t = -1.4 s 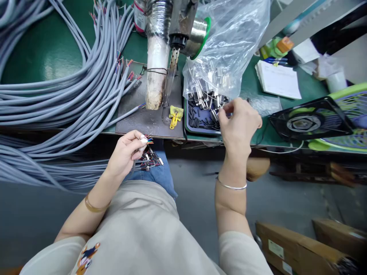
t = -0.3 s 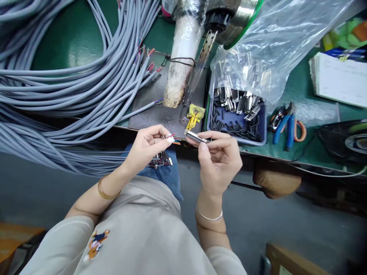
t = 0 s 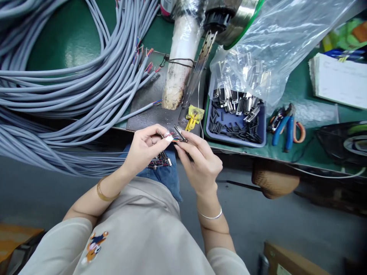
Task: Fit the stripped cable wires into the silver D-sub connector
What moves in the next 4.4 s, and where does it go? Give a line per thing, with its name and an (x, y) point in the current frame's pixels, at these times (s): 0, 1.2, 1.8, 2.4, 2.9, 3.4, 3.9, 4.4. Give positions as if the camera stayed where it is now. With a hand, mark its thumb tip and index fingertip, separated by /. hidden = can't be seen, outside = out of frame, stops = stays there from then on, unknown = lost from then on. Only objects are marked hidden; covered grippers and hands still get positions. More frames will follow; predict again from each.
silver D-sub connector: (180, 134) (183, 129) (184, 125) (183, 127) (183, 125) (185, 126) (182, 127) (181, 125)
grey cable with stripped colored wires: (169, 138) (171, 130) stops
left hand: (176, 139)/(171, 141) (178, 130)/(171, 134) (177, 127)/(172, 130) (177, 130)/(170, 132) (177, 129)/(171, 132) (177, 128)/(172, 132) (179, 130)/(170, 132) (175, 130)/(170, 132)
right hand: (178, 147)/(174, 146) (187, 140)/(187, 144) (186, 135)/(187, 136) (186, 136)/(186, 139) (184, 135)/(186, 138) (184, 133)/(185, 138) (186, 135)/(188, 140) (183, 135)/(184, 139)

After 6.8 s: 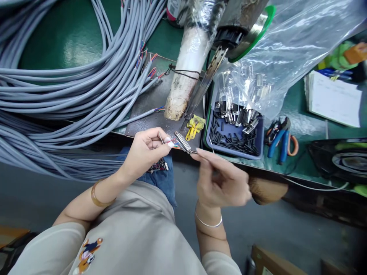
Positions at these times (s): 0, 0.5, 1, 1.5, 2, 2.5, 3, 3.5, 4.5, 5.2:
silver D-sub connector: (183, 143) (181, 134) (180, 131) (179, 134) (178, 140) (178, 142) (176, 135) (178, 130) (179, 130) (180, 133)
grey cable with stripped colored wires: (170, 144) (172, 137) (171, 135) (171, 136) (168, 144) (169, 147) (169, 143) (170, 134) (170, 134) (171, 137)
left hand: (177, 145)/(169, 146) (179, 138)/(171, 138) (179, 134)/(170, 136) (179, 137)/(170, 139) (176, 144)/(172, 135) (177, 148)/(173, 148) (177, 144)/(167, 146) (181, 133)/(169, 138) (182, 135)/(171, 138) (176, 140)/(168, 140)
right hand: (196, 160)/(203, 158) (185, 145)/(186, 149) (183, 142)/(184, 146) (180, 146)/(182, 151) (182, 148)/(184, 154) (184, 149)/(186, 153) (182, 147)/(183, 147) (181, 141)/(182, 146) (180, 139)/(182, 144) (223, 153)/(250, 145)

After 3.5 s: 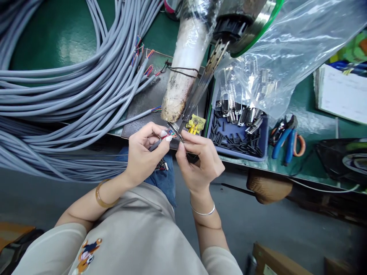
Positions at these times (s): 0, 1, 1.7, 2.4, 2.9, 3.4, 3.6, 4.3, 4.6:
silver D-sub connector: (175, 131) (176, 131) (178, 135) (181, 131) (180, 133) (181, 138) (180, 138) (179, 134) (180, 135)
left hand: (178, 136)/(166, 140) (179, 138)/(167, 141) (173, 143)/(165, 143) (176, 137)/(167, 138) (175, 140)/(167, 140) (176, 142)/(169, 143) (176, 142)/(168, 143) (175, 138)/(168, 142) (176, 138)/(168, 141)
right hand: (179, 143)/(179, 149) (178, 141)/(180, 147) (222, 157)/(252, 151) (182, 145)/(184, 149) (181, 143)/(182, 148) (211, 155)/(223, 147) (185, 150)/(185, 152) (180, 144)/(182, 151) (180, 146)/(181, 153)

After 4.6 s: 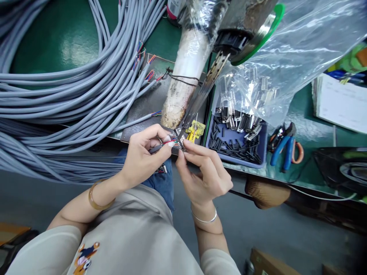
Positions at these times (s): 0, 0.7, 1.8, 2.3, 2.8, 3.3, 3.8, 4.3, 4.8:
silver D-sub connector: (179, 141) (185, 163) (177, 159) (183, 165) (180, 160) (177, 155) (176, 155) (176, 153) (177, 150)
grey cable with stripped colored wires: (170, 143) (171, 160) (167, 165) (173, 173) (167, 165) (163, 162) (164, 162) (166, 158) (167, 154)
thin silver solder wire: hidden hidden hidden (209, 154) (206, 146) (201, 132) stops
left hand: (175, 144)/(167, 147) (180, 164)/(168, 159) (173, 170)/(166, 166) (178, 180)/(171, 172) (167, 173)/(164, 164) (163, 167)/(164, 155) (167, 168)/(165, 161) (175, 164)/(164, 159) (176, 156)/(167, 154)
right hand: (179, 152)/(180, 159) (184, 173)/(189, 182) unknown

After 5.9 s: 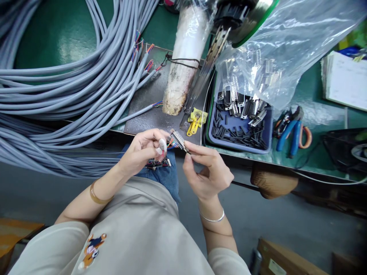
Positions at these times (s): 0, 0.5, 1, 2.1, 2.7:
silver D-sub connector: (178, 140) (177, 139) (177, 135) (181, 130) (177, 129)
grey cable with stripped colored wires: (166, 146) (164, 145) (168, 141) (171, 134) (168, 136)
left hand: (167, 154)/(164, 150) (168, 141)/(161, 141) (177, 143)/(168, 142) (179, 135)/(172, 137) (173, 137)/(171, 138)
right hand: (184, 154)/(187, 160) (183, 153)/(185, 159) (183, 149)/(184, 156) (183, 144)/(184, 149) (183, 144)/(184, 148)

